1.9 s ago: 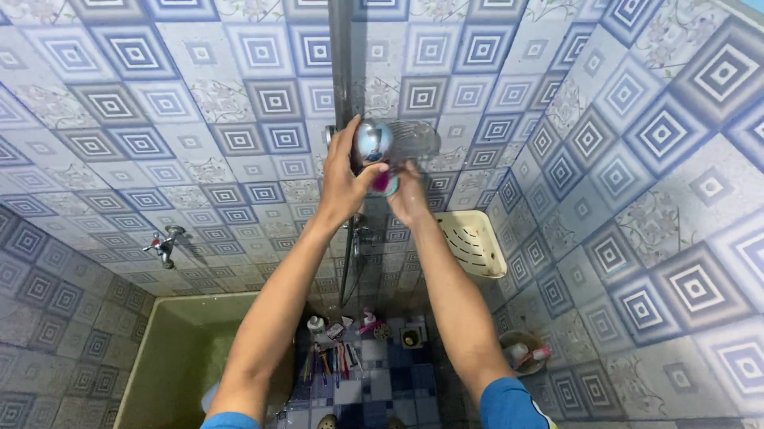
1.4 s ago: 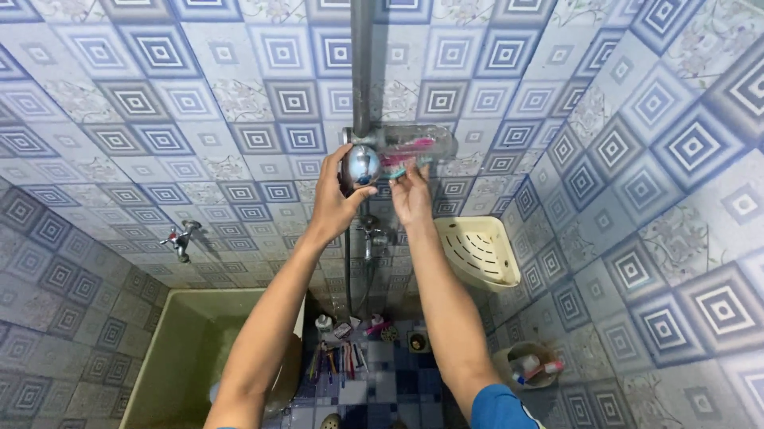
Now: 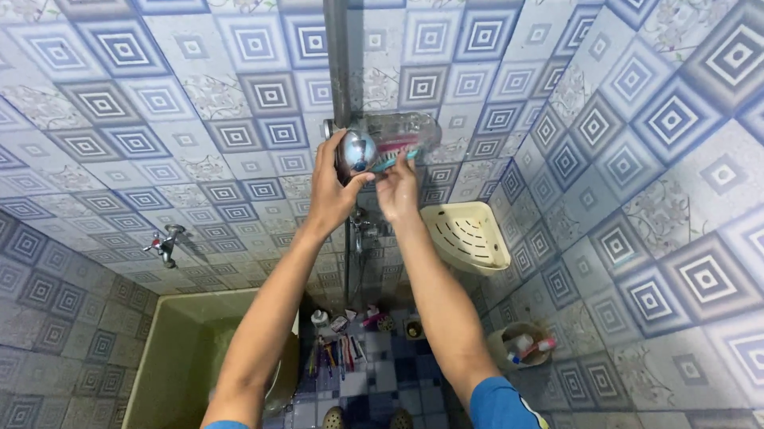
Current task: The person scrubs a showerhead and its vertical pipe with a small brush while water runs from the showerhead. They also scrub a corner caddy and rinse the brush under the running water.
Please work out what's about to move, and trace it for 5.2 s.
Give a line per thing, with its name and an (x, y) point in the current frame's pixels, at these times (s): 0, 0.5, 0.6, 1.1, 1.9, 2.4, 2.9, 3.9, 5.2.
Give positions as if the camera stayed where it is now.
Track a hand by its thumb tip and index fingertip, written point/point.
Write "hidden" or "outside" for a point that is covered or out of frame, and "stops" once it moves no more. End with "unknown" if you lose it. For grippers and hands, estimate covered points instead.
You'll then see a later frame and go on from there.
chrome handheld showerhead: (357, 151) (356, 130) (355, 132) (352, 140) (350, 148) (351, 147) (351, 146) (353, 146) (351, 155)
turquoise scrub brush with pink and white bristles: (396, 151) (392, 148) (405, 143) (401, 153) (397, 115) (426, 110) (429, 105) (430, 111) (397, 123)
left hand: (374, 173)/(345, 130) (369, 153)/(342, 105) (370, 153)/(343, 105) (368, 162)/(341, 116) (367, 169)/(338, 124) (367, 169)/(339, 123) (367, 164)/(341, 121) (368, 166)/(344, 121) (371, 173)/(340, 134)
right hand: (402, 150)/(403, 144) (398, 152)/(401, 144) (414, 142)/(416, 132) (414, 146)/(422, 134) (392, 129)/(388, 117) (428, 129)/(416, 117) (435, 121)/(423, 115) (447, 125)/(430, 123) (404, 133)/(389, 125)

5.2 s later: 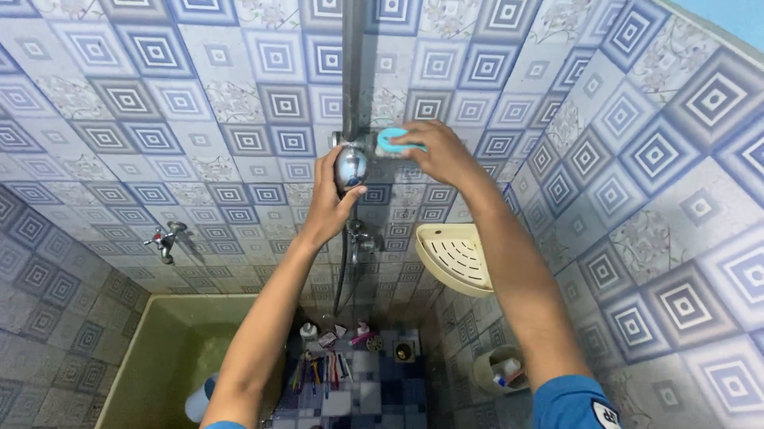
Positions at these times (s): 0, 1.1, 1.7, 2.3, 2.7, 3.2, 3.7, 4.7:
chrome handheld showerhead: (351, 167) (349, 182) (353, 182) (358, 181) (352, 175) (354, 151) stops
turquoise scrub brush with pink and white bristles: (398, 141) (443, 171) (386, 190) (416, 191) (446, 157) (413, 142) (418, 139) (393, 140)
left hand: (368, 186)/(342, 146) (376, 193)/(339, 161) (375, 199)/(347, 161) (378, 200)/(352, 163) (375, 193)/(346, 158) (372, 170)/(349, 133) stops
right hand: (404, 151)/(390, 142) (430, 175)/(461, 158) (398, 179)/(390, 171) (425, 176)/(414, 171) (447, 159)/(456, 145) (413, 153)/(409, 147) (422, 150)/(417, 148) (393, 154)/(392, 148)

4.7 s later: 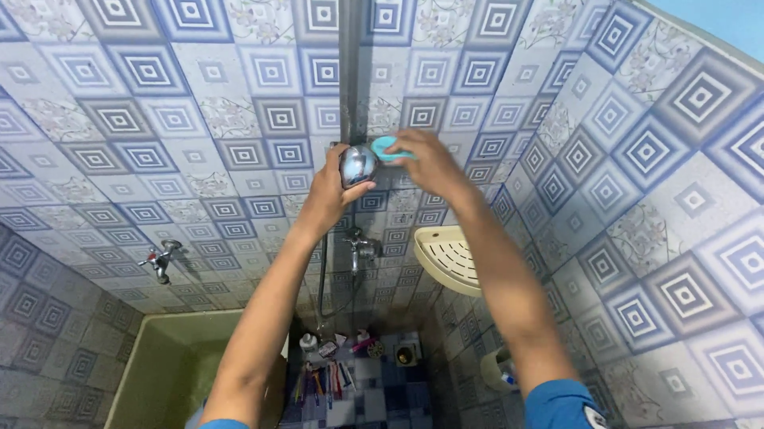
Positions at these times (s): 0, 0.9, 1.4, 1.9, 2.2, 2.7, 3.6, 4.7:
chrome handheld showerhead: (358, 166) (359, 169) (355, 168) (349, 160) (342, 161) (331, 148) (326, 136) (327, 139)
turquoise scrub brush with pink and white bristles: (392, 149) (405, 137) (402, 137) (386, 139) (399, 140) (398, 138) (409, 138) (396, 154)
left hand: (376, 183)/(351, 148) (376, 189)/(351, 151) (374, 187)/(351, 150) (358, 165)/(354, 133) (361, 170)/(344, 137) (348, 158)/(351, 135) (343, 143)/(342, 121) (343, 146)/(344, 123)
right hand: (392, 162)/(390, 156) (406, 151)/(400, 125) (406, 153)/(400, 123) (391, 157)/(385, 129) (404, 155)/(398, 129) (399, 153)/(388, 133) (411, 151)/(397, 137) (398, 167)/(384, 154)

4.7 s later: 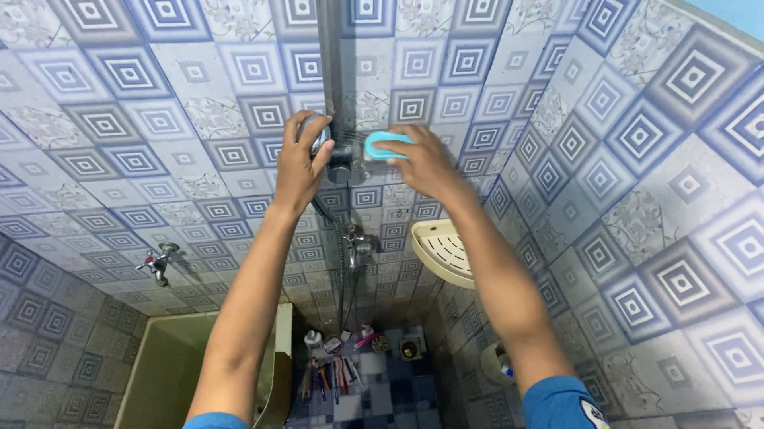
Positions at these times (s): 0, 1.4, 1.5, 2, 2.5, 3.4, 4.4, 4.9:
chrome handheld showerhead: (315, 133) (315, 136) (315, 137) (304, 177) (292, 194) (315, 237) (299, 191) (326, 182)
turquoise scrub brush with pink and white bristles: (387, 147) (394, 132) (396, 138) (392, 174) (378, 177) (403, 178) (410, 186) (411, 153)
left hand: (331, 140)/(331, 117) (335, 145)/(329, 120) (335, 143)/(329, 118) (324, 177)/(303, 153) (309, 185)/(285, 179) (301, 219)/(311, 210) (328, 191)/(300, 174) (349, 184)/(321, 170)
right hand: (389, 159)/(374, 147) (394, 147)/(381, 131) (395, 153)/(383, 135) (378, 182)/(405, 156) (373, 188)/(383, 162) (395, 185)/(413, 159) (398, 194)/(419, 171) (402, 162)/(425, 133)

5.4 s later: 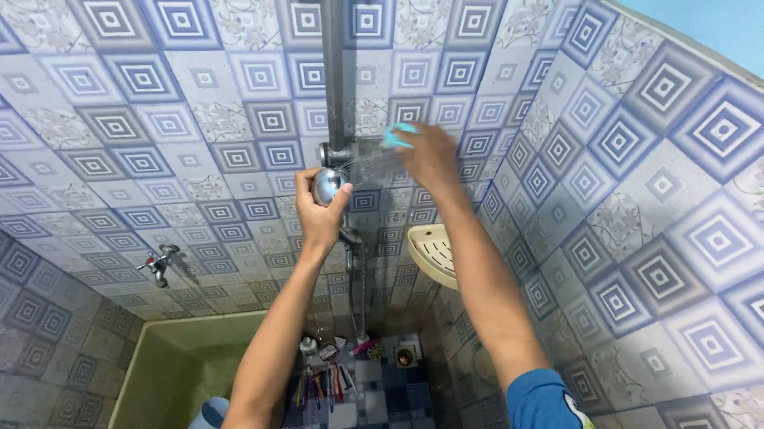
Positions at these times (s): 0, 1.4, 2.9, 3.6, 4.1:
chrome handheld showerhead: (330, 187) (297, 195) (296, 144) (304, 139) (300, 136)
turquoise scrub brush with pink and white bristles: (401, 136) (381, 180) (332, 94) (344, 62) (341, 14)
left hand: (348, 185)/(325, 175) (323, 193)/(297, 186) (307, 141)/(290, 134) (317, 137)/(299, 130) (315, 133)/(294, 126)
right hand: (398, 147)/(391, 130) (375, 188)/(387, 168) (338, 109)/(312, 97) (346, 87)/(326, 58) (353, 31)/(323, 5)

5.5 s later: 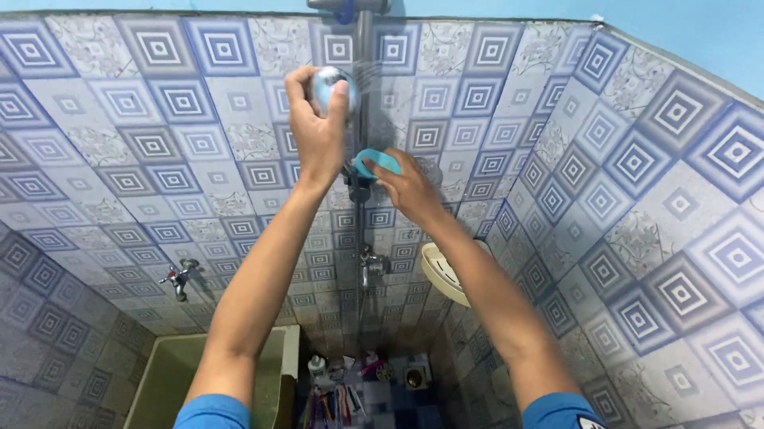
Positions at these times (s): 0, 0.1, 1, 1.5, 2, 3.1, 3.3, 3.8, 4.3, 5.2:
chrome handheld showerhead: (333, 91) (326, 80) (339, 91) (336, 144) (334, 148) (339, 143) (340, 139) (336, 136) (346, 142) (345, 113)
turquoise scrub brush with pink and white bristles: (377, 164) (380, 163) (415, 152) (429, 69) (386, 46) (409, 12) (382, 49) (376, 54) (390, 87) (409, 129)
left hand: (341, 85)/(321, 74) (332, 73)/(315, 64) (342, 83)/(331, 76) (344, 139)/(327, 131) (341, 143)/(327, 135) (347, 137)/(334, 130) (345, 131)/(333, 123) (342, 132)/(329, 124) (353, 136)/(339, 128) (353, 107)/(335, 97)
right hand: (381, 180)/(364, 160) (386, 177)/(367, 157) (412, 167)/(426, 131) (420, 87)/(444, 51) (380, 70)/(386, 35) (384, 14)/outside (374, 67)/(375, 35) (369, 69)/(374, 39) unknown

